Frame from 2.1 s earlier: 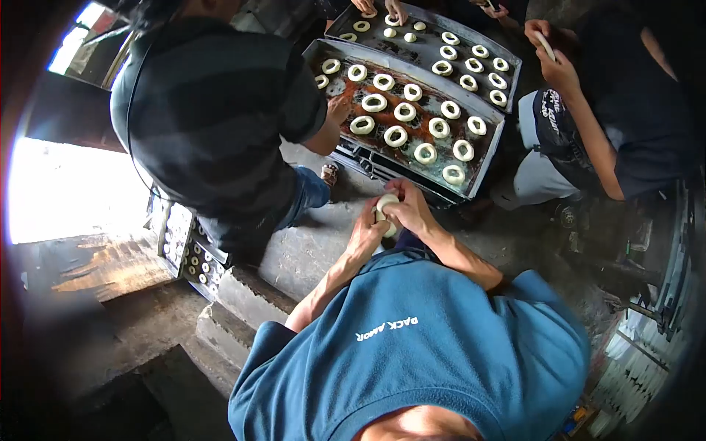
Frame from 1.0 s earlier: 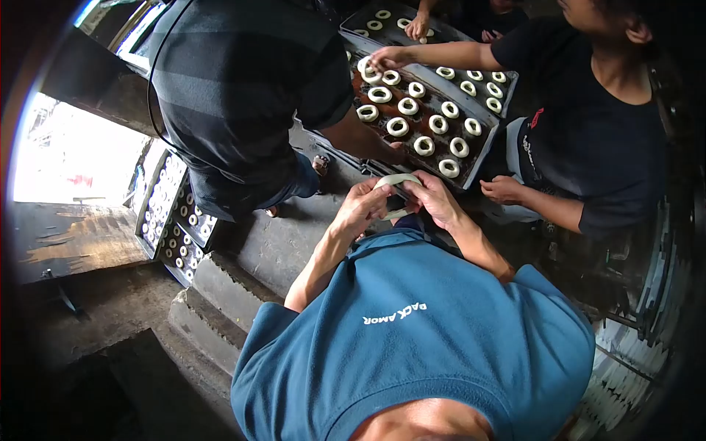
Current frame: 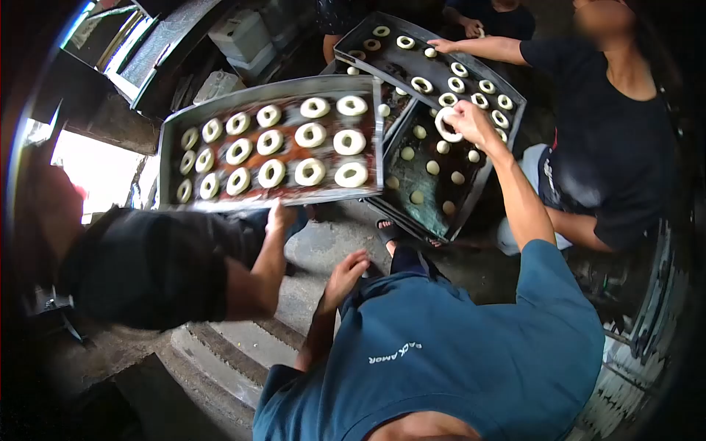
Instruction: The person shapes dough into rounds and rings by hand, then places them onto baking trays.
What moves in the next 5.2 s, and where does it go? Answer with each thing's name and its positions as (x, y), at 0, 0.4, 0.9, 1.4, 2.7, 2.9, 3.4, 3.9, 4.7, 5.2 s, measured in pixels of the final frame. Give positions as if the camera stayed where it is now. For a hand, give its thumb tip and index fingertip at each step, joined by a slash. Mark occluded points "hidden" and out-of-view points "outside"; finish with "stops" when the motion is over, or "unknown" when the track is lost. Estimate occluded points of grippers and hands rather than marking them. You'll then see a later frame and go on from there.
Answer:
dough piece shaped into a ring: (448, 125) (408, 68) hidden hidden hidden hidden hidden hidden hidden hidden
dough piece shaped into a ring: (449, 207) (449, 207) (449, 207) (444, 209) (417, 274) (431, 259) (437, 214) stops
dough piece shaped into a ring: (417, 197) (417, 197) (417, 197) (417, 197) (417, 197) (417, 197) (417, 197) (415, 196) (411, 280) (404, 297)
left hand: (364, 263)/(366, 253) (346, 319)/(344, 318) (354, 308)/(354, 308) (352, 263)/(348, 259) (403, 262)/(407, 263) (414, 258)/(417, 254) (351, 318)/(344, 314) (379, 310)/(373, 302) (416, 290)/(408, 270) (399, 302)/(401, 296)
right hand: (447, 116)/(452, 117) (409, 54)/(408, 65) (410, 72)/(413, 77) (445, 209)/(447, 204) (433, 281)/(432, 283) (449, 251)/(448, 254) (450, 199)/(441, 210) (422, 194)/(424, 195) (417, 288)/(414, 269) (408, 298)/(406, 290)

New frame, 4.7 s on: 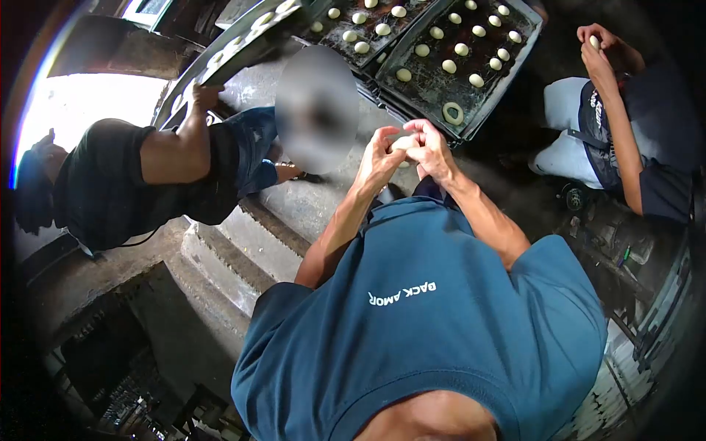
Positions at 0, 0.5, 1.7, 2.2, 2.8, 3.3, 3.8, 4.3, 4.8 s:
dough piece shaped into a ring: (405, 146) (389, 152) (427, 91) stops
dough piece shaped into a ring: (404, 75) (404, 75) (404, 75) (404, 75) (406, 90) (418, 126) (403, 133) (427, 87) (405, 77)
left hand: (407, 151)/(400, 131) (377, 144)/(383, 143) (366, 184)/(361, 184) (381, 209)/(379, 210) (391, 117)/(387, 115) (416, 137)/(410, 112) (391, 135)/(398, 130) (385, 144)/(382, 141) (375, 236)/(372, 236)
right hand: (408, 148)/(407, 130) (390, 145)/(391, 138) (432, 76)/(431, 89) (429, 84)/(423, 79) (409, 86)/(411, 80) (418, 122)/(420, 104) (418, 128)/(414, 128) (420, 85)/(426, 93) (415, 63)/(417, 72)

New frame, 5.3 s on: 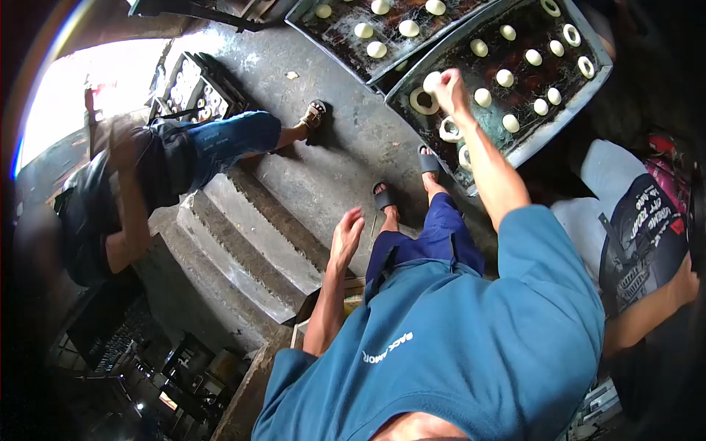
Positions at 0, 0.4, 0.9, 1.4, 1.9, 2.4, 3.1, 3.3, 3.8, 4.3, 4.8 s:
dough piece shaped into a ring: (434, 82) (392, 215) (381, 288) (409, 223) (444, 71) (452, 73) stops
dough piece shaped into a ring: (482, 97) (482, 97) (482, 97) (482, 97) (481, 97) (480, 97) (400, 203) (372, 221) (362, 285) (465, 179) (480, 105)
left hand: (362, 220)/(360, 210) (389, 222)/(379, 185) (359, 302)/(372, 288) (380, 210)/(390, 208) (348, 236)/(344, 228) (378, 220)/(374, 211) (397, 210)/(391, 177) (370, 231)/(362, 198) (347, 290)/(356, 279) (381, 213)/(385, 195) (348, 260)/(346, 255)
right hand: (432, 82)/(442, 78) (398, 222)/(401, 200) (392, 285)/(400, 269) (428, 232)/(432, 235) (458, 53)/(449, 63) (484, 95)/(489, 92) (400, 214)/(404, 190) (373, 222)/(381, 203) (367, 280)/(368, 279) (464, 151)/(465, 161) (496, 90)/(495, 100)

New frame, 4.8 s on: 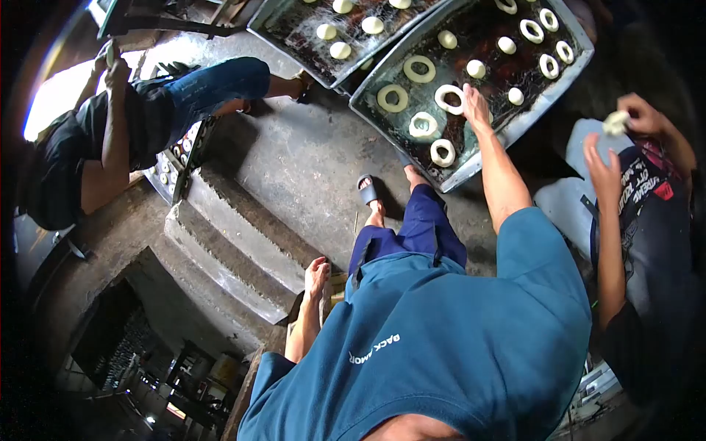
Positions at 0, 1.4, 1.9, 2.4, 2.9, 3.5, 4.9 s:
dough piece shaped into a ring: hidden (339, 258) (345, 289) (464, 173) (477, 126) stops
dough piece shaped into a ring: (515, 96) (515, 96) (515, 96) (515, 96) (515, 96) (425, 158) (357, 316)
left hand: (326, 263)/(325, 258) (325, 291)/(320, 260) (325, 291)/(333, 285) (392, 207)/(392, 190) (335, 241)/(335, 237) (386, 188)/(385, 174) (351, 316)/(356, 308)
right hand: (466, 83)/(466, 93) (329, 275)/(333, 254) (354, 292)/(356, 289) (458, 172)/(461, 173) (501, 117)/(502, 126) (428, 150)/(428, 148) (371, 304)/(365, 296)

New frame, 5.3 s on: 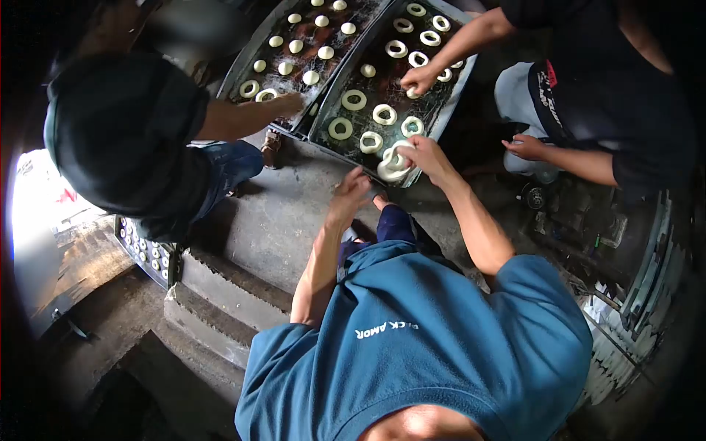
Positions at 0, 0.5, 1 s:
dough piece shaped into a ring: (395, 162) (427, 99) (425, 96)
left hand: (359, 180)/(364, 171) (324, 261)/(321, 261) (329, 211)/(326, 210)
right hand: (399, 149)/(402, 153) (441, 87)/(434, 97) (364, 67)/(370, 65)

